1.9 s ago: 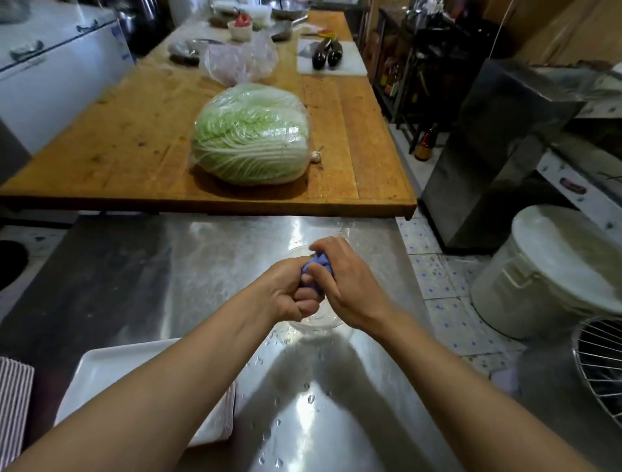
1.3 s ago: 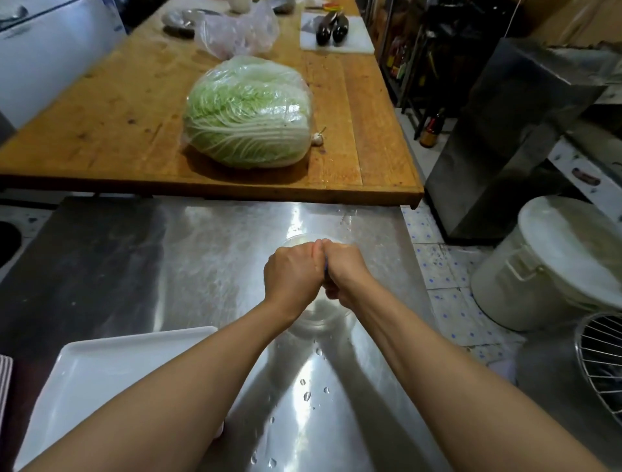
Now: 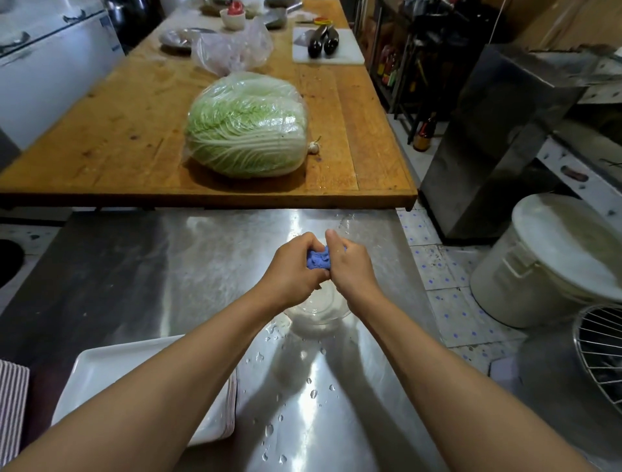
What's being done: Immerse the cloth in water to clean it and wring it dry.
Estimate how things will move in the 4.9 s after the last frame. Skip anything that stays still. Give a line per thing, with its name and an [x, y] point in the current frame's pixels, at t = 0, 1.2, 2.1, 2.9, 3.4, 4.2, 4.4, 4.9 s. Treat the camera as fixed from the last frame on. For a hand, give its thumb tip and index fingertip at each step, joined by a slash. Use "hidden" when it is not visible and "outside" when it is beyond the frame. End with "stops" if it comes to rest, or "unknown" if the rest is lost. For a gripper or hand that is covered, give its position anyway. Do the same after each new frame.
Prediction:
blue cloth: [319, 259] hidden [330, 262] [244, 354] [69, 447] [106, 435] [94, 436] [143, 421]
left hand: [329, 269]/[322, 257] [319, 240]/[318, 255] [315, 262]/[321, 260] [193, 288]/[222, 310] [34, 418]/[28, 404] [35, 427]/[12, 400] [27, 425]/outside [92, 409]/[112, 391]
right hand: [329, 230]/[322, 257] [317, 260]/[319, 267] [335, 270]/[328, 240] [265, 304]/[245, 291] [98, 454]/[103, 385] [178, 398]/[186, 360] [173, 402]/[166, 396] [168, 348]/[160, 364]

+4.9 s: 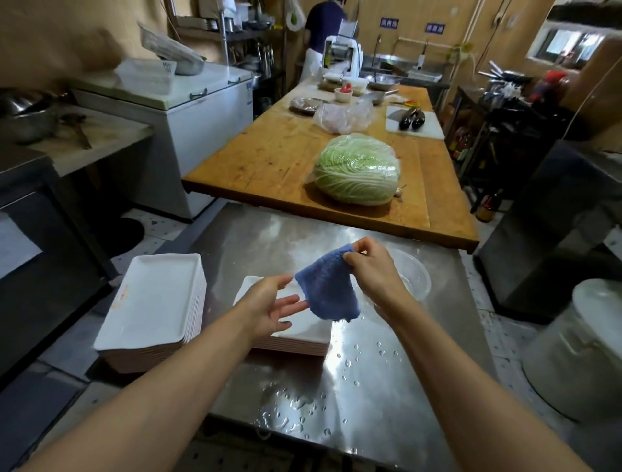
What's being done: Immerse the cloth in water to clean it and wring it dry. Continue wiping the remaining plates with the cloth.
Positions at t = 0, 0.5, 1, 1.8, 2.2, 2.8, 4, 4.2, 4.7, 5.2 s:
blue cloth: [328, 284] [327, 295] [303, 292] [292, 321] [278, 320] [256, 294] [254, 306] [255, 313] [308, 303] [306, 337]
left hand: [294, 280]/[294, 281] [290, 293]/[288, 270] [280, 287]/[286, 283] [254, 304]/[255, 288] [227, 317]/[235, 304] [233, 318]/[234, 302] [230, 318]/[236, 307] [230, 318]/[236, 305] [230, 319]/[236, 302] [234, 321]/[237, 294]
right hand: [347, 253]/[347, 256] [356, 274]/[340, 261] [317, 291]/[307, 262] [314, 311]/[316, 299] [277, 336]/[277, 318] [251, 304]/[253, 285] [242, 319]/[243, 315] [248, 334]/[243, 327] [309, 311]/[304, 300] [320, 341]/[310, 331]

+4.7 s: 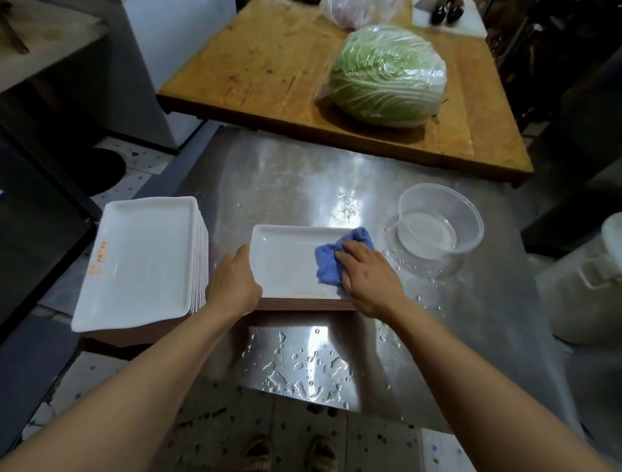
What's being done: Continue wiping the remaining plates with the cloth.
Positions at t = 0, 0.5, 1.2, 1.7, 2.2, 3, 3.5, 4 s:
blue cloth: [339, 257] [340, 297] [411, 292] [476, 267] [519, 196] [522, 252] [604, 277] outside
red and white rectangular plate: [306, 263] [306, 263] [310, 266] [384, 238] [459, 267] [477, 219] [499, 202] [486, 207]
left hand: [245, 278]/[249, 256] [250, 281]/[250, 247] [287, 316]/[302, 309] [377, 235]/[373, 235] [437, 230]/[454, 240] [438, 186]/[454, 194] [455, 161]/[466, 154] [468, 178]/[455, 154]
right hand: [342, 267]/[334, 252] [358, 303]/[344, 290] [432, 305]/[415, 283] [497, 275]/[488, 243] [537, 195]/[525, 176] [535, 247]/[582, 201] [580, 269]/outside outside/[616, 168]

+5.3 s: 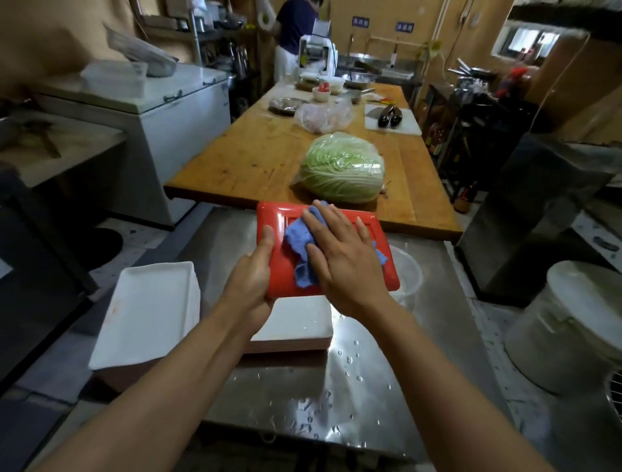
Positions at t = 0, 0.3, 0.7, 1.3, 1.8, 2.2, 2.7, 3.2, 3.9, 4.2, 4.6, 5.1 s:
blue cloth: [307, 244] [313, 245] [272, 261] [236, 289] [245, 294] [260, 294] [300, 289] [331, 296] [397, 274] [428, 268] [436, 264] [424, 263]
red and white rectangular plate: [326, 250] [273, 259] [180, 263] [144, 309] [147, 322] [152, 311] [145, 310] stops
red and white rectangular plate: [289, 317] [289, 317] [289, 317] [289, 317] [289, 317] [289, 317] [289, 317] [282, 314] [333, 259] [361, 231] [374, 228] [364, 246]
left hand: [270, 226]/[296, 235] [215, 237]/[237, 242] [105, 255]/[124, 256] [125, 347]/[131, 337] [124, 383]/[136, 355] [153, 381]/[145, 347] [242, 312]/[228, 300] [228, 313]/[224, 310] [300, 270]/[302, 248] [339, 237]/[341, 216] [354, 230]/[359, 209] [341, 253]/[343, 232]
right hand: [309, 241]/[304, 207] [317, 242]/[322, 218] [278, 257]/[278, 247] [238, 279]/[243, 273] [246, 282]/[250, 276] [259, 285]/[265, 278] [301, 282]/[307, 276] [333, 287]/[337, 281] [400, 266]/[406, 262] [431, 259]/[438, 255] [440, 255]/[447, 252] [428, 255]/[429, 249]

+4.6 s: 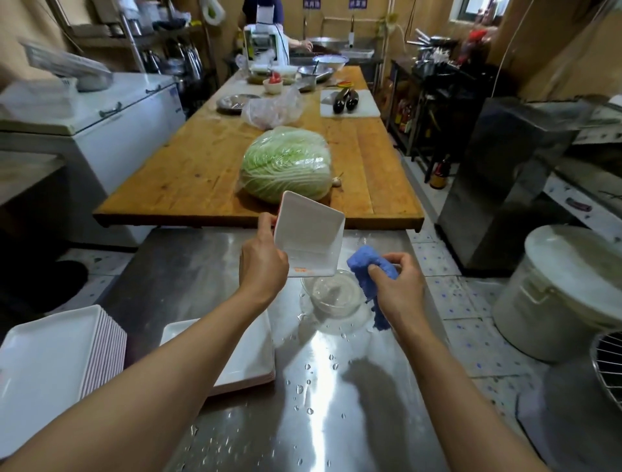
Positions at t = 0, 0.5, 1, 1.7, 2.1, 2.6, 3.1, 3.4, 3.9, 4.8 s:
blue cloth: [370, 273] [354, 275] [240, 316] [166, 322] [245, 323] [163, 383] [181, 362] [268, 339] [256, 361] [233, 336]
red and white rectangular plate: [308, 236] [300, 258] [283, 292] [202, 348] [193, 334] [238, 322] [245, 328] [230, 316] [217, 317] [211, 333]
left hand: [272, 247]/[275, 221] [260, 277]/[259, 252] [215, 330]/[211, 303] [87, 399]/[88, 365] [85, 384]/[86, 349] [139, 357]/[136, 337] [139, 357]/[145, 339] [133, 345]/[143, 320] [123, 351]/[138, 330] [192, 357]/[185, 347]
right hand: [373, 263]/[380, 257] [358, 265]/[359, 258] [250, 328]/[244, 312] [171, 347]/[178, 311] [251, 329]/[251, 317] [147, 417]/[140, 399] [189, 379]/[179, 366] [274, 354]/[272, 343] [295, 384]/[266, 366] [257, 320]/[238, 305]

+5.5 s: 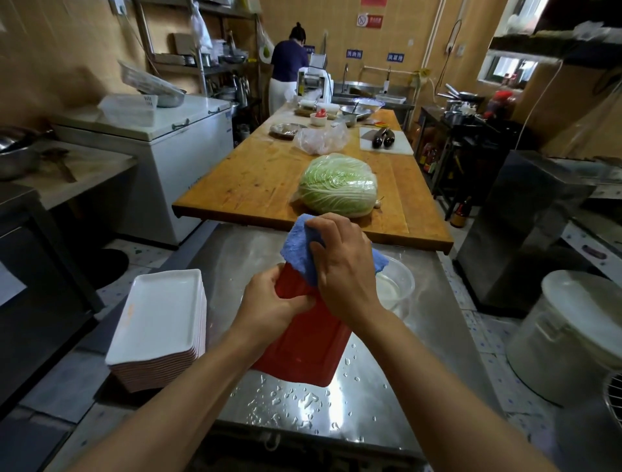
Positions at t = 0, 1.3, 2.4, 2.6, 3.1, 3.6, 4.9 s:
blue cloth: [311, 248] [375, 296] [352, 288] [349, 293] [288, 278] [296, 298] [251, 326]
red and white rectangular plate: [311, 321] [323, 284] [304, 278] [305, 275] [294, 277] [228, 285] [151, 320]
left hand: [316, 300]/[312, 279] [298, 260]/[294, 251] [274, 275]/[272, 267] [277, 270]/[273, 268] [250, 259]/[265, 271] [178, 270]/[192, 276] [129, 370]/[138, 352]
right hand: [315, 244]/[310, 225] [371, 299]/[374, 274] [365, 303]/[350, 279] [354, 308]/[347, 277] [262, 289]/[260, 258] [302, 282]/[296, 273] [254, 309]/[241, 294]

